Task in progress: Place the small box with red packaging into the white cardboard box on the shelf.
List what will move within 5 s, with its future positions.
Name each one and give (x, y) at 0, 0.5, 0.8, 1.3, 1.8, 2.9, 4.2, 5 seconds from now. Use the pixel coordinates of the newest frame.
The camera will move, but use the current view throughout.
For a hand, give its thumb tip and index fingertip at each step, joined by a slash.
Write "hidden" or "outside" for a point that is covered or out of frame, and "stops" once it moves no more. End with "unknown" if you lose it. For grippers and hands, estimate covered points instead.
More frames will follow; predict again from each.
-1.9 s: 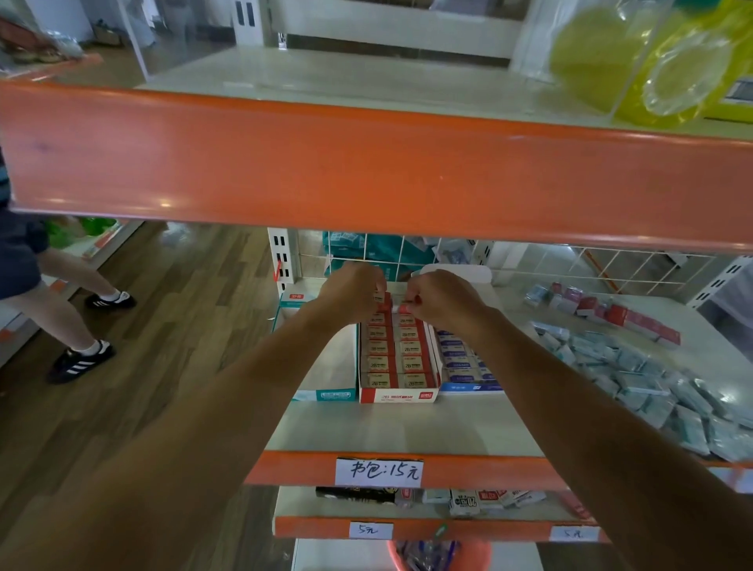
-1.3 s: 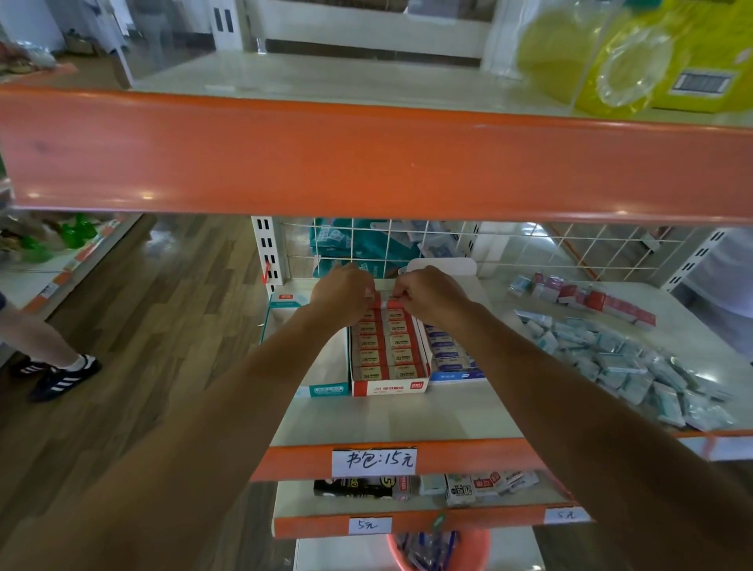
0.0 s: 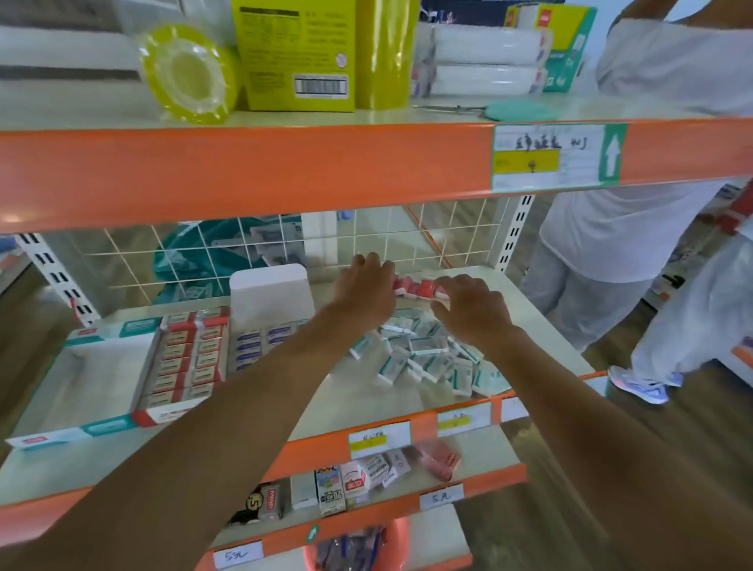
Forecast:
small red eraser box: hidden hidden hidden hidden (454, 292) (248, 320) (173, 325) (179, 329)
small red eraser box: (469, 299) (474, 300) (494, 309) (501, 311) (492, 293) (297, 312) (203, 323) (208, 326)
left hand: (390, 284)/(387, 269) (437, 293)/(439, 276) (461, 307)/(466, 295) (478, 315)/(467, 304) (461, 307)/(458, 282) (255, 333)/(258, 310) (167, 323)/(170, 319) (177, 328)/(178, 321)
right hand: (434, 300)/(436, 284) (473, 306)/(466, 306) (490, 304)/(491, 310) (495, 318)/(491, 310) (499, 297)/(494, 293) (294, 324)/(290, 303) (204, 329)/(209, 321) (203, 327)/(216, 327)

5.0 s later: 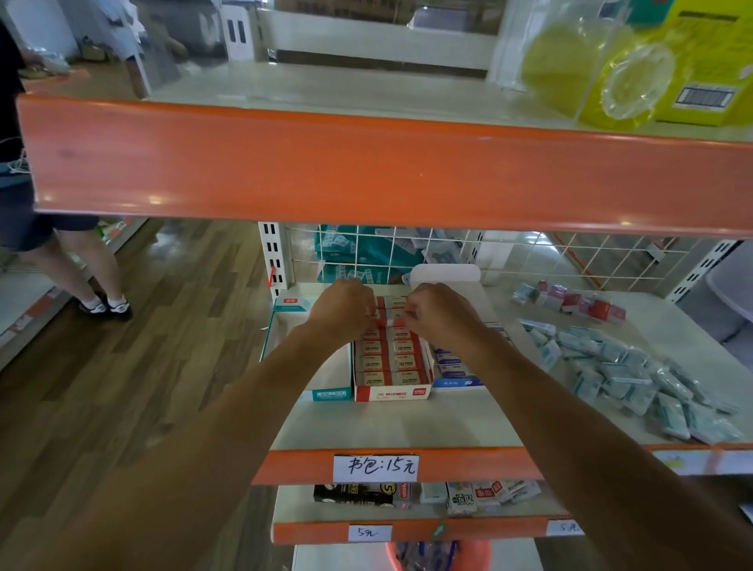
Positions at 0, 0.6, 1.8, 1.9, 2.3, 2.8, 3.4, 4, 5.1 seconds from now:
small red eraser box: hidden hidden hidden hidden (620, 306) (604, 304) (581, 302) (443, 303) (375, 321)
small red eraser box: (615, 314) (615, 314) (619, 313) (622, 314) (635, 323) (656, 331) (603, 308) (480, 294) (405, 330)
left hand: (377, 312)/(372, 304) (386, 300)/(385, 292) (615, 316)/(614, 308) (628, 317)/(623, 311) (619, 315)/(614, 312) (619, 323)/(623, 305) (587, 323)/(590, 298) (445, 312)/(448, 290) (375, 325)/(380, 311)
right hand: (399, 315)/(407, 316) (412, 303)/(414, 279) (646, 341)/(610, 311) (648, 343)/(610, 309) (644, 322)/(628, 325) (656, 333)/(653, 325) (613, 318)/(611, 308) (488, 297)/(483, 290) (398, 340)/(403, 325)

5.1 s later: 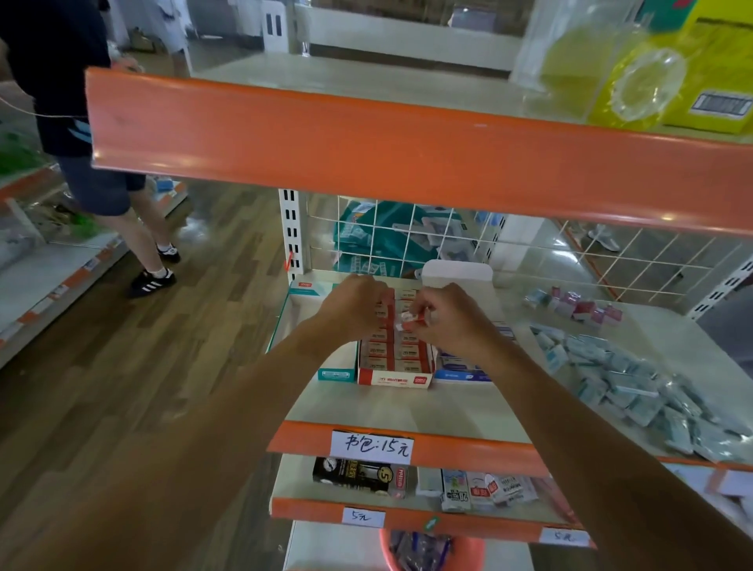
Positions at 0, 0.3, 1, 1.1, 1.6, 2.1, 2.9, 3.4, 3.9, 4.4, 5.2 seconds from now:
small red eraser box: hidden hidden hidden hidden hidden hidden hidden hidden (618, 305) (532, 303) (406, 299)
small red eraser box: (613, 314) (613, 314) (613, 314) (613, 314) (613, 314) (613, 321) (614, 333) (646, 343) (636, 320) (564, 306) (441, 305)
left hand: (383, 313)/(390, 301) (386, 315)/(396, 297) (388, 311)/(393, 299) (389, 313)/(393, 298) (502, 304)/(498, 289) (591, 315)/(583, 297) (623, 324)/(610, 319) (625, 331)/(613, 315) (627, 324)/(621, 302) (530, 317)/(535, 295) (407, 313)/(413, 299)
right hand: (404, 329)/(410, 315) (406, 323)/(413, 313) (404, 318)/(408, 311) (404, 316)/(406, 307) (526, 315)/(530, 298) (632, 333)/(606, 313) (619, 338)/(615, 338) (646, 345)/(647, 344) (647, 330)/(642, 319) (575, 296)/(565, 293) (436, 308)/(441, 298)

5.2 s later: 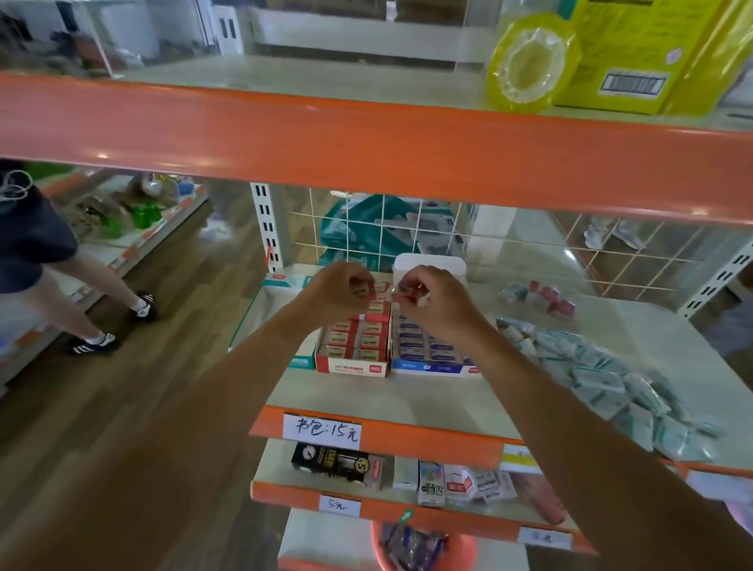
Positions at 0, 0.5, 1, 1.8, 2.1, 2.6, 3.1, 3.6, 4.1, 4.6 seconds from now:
small red eraser box: (368, 290) (345, 313) (345, 320) stops
small red eraser box: (400, 295) (373, 320) (370, 324) hidden hidden (374, 324) stops
small red eraser box: hidden hidden hidden hidden hidden hidden hidden (551, 300) (570, 309) (575, 307)
left hand: (367, 304)/(375, 290) (349, 325)/(354, 308) (348, 322)/(355, 313) (409, 286)/(403, 273) (468, 292)/(462, 273) (528, 299)/(520, 283) (535, 300)/(528, 286) (528, 301)/(520, 286) (537, 305)/(530, 288) (537, 307)/(535, 289)
right hand: (394, 299)/(400, 289) (368, 326)/(374, 315) (363, 329)/(371, 317) (429, 304)/(434, 281) (499, 310)/(505, 286) (573, 315)/(558, 308) (571, 312)/(567, 320) (550, 308)/(542, 299) (563, 321)/(559, 301) (564, 320)/(568, 302)

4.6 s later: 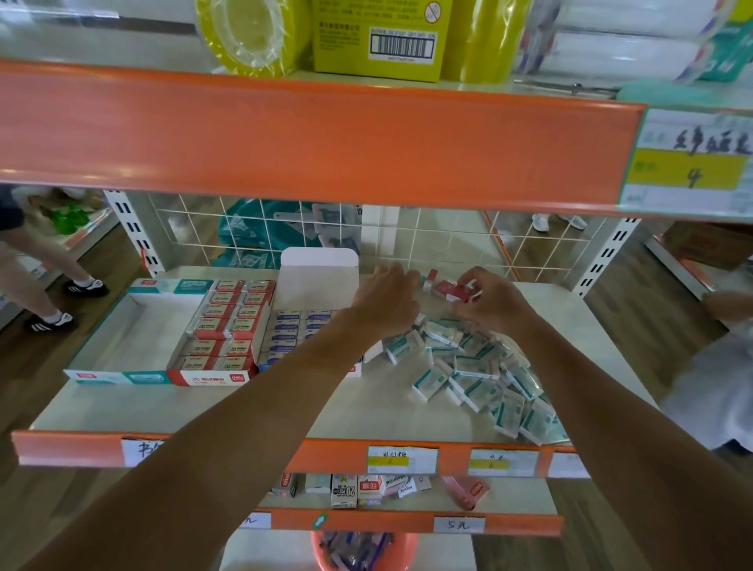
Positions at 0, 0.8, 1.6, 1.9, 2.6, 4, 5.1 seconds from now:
small red eraser box: hidden (393, 294) (300, 278) (266, 283) (216, 305) (205, 339) (204, 339)
small red eraser box: (462, 293) (411, 298) (327, 288) (291, 288) (236, 314) (231, 339) (237, 339)
left hand: (416, 296)/(418, 278) (400, 294)/(407, 279) (286, 270)/(307, 254) (247, 270)/(272, 263) (202, 302)/(226, 291) (192, 343)/(211, 321) (198, 339)/(213, 318)
right hand: (452, 307)/(457, 288) (407, 314)/(406, 281) (318, 304)/(321, 278) (291, 274)/(288, 285) (245, 305)/(247, 293) (225, 345)/(243, 317) (229, 345)/(245, 320)

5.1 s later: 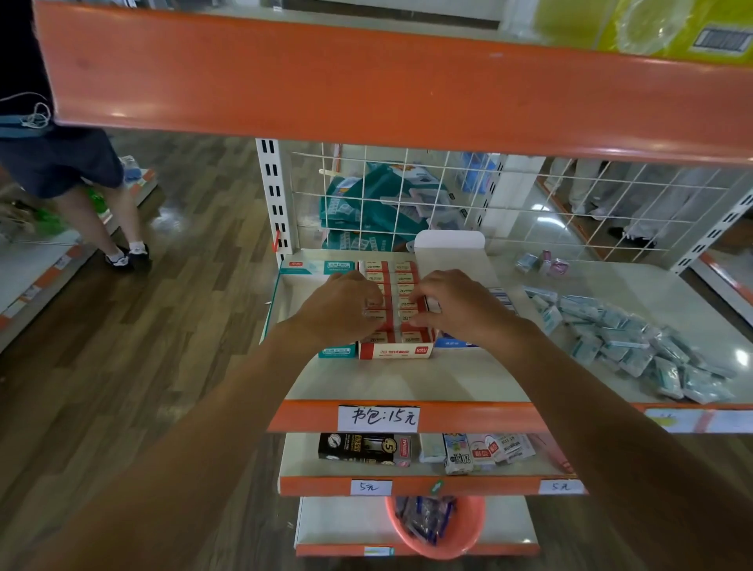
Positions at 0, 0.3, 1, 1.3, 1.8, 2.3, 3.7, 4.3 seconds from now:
small red eraser box: hidden hidden hidden hidden hidden hidden (547, 258) (486, 256)
small red eraser box: (559, 267) (559, 267) (559, 267) (559, 267) (559, 266) (567, 286) (578, 266) (512, 259)
left hand: (383, 315)/(386, 296) (390, 298)/(392, 275) (515, 273)/(511, 249) (547, 275)/(542, 255) (550, 278)/(545, 260) (557, 280)/(561, 270) (552, 273)/(540, 265) (500, 266)/(494, 242)
right hand: (407, 321)/(409, 298) (416, 304)/(416, 281) (548, 278)/(542, 262) (582, 283)/(557, 262) (571, 279)/(554, 264) (582, 283)/(559, 284) (595, 252)/(582, 266) (526, 255)/(514, 248)

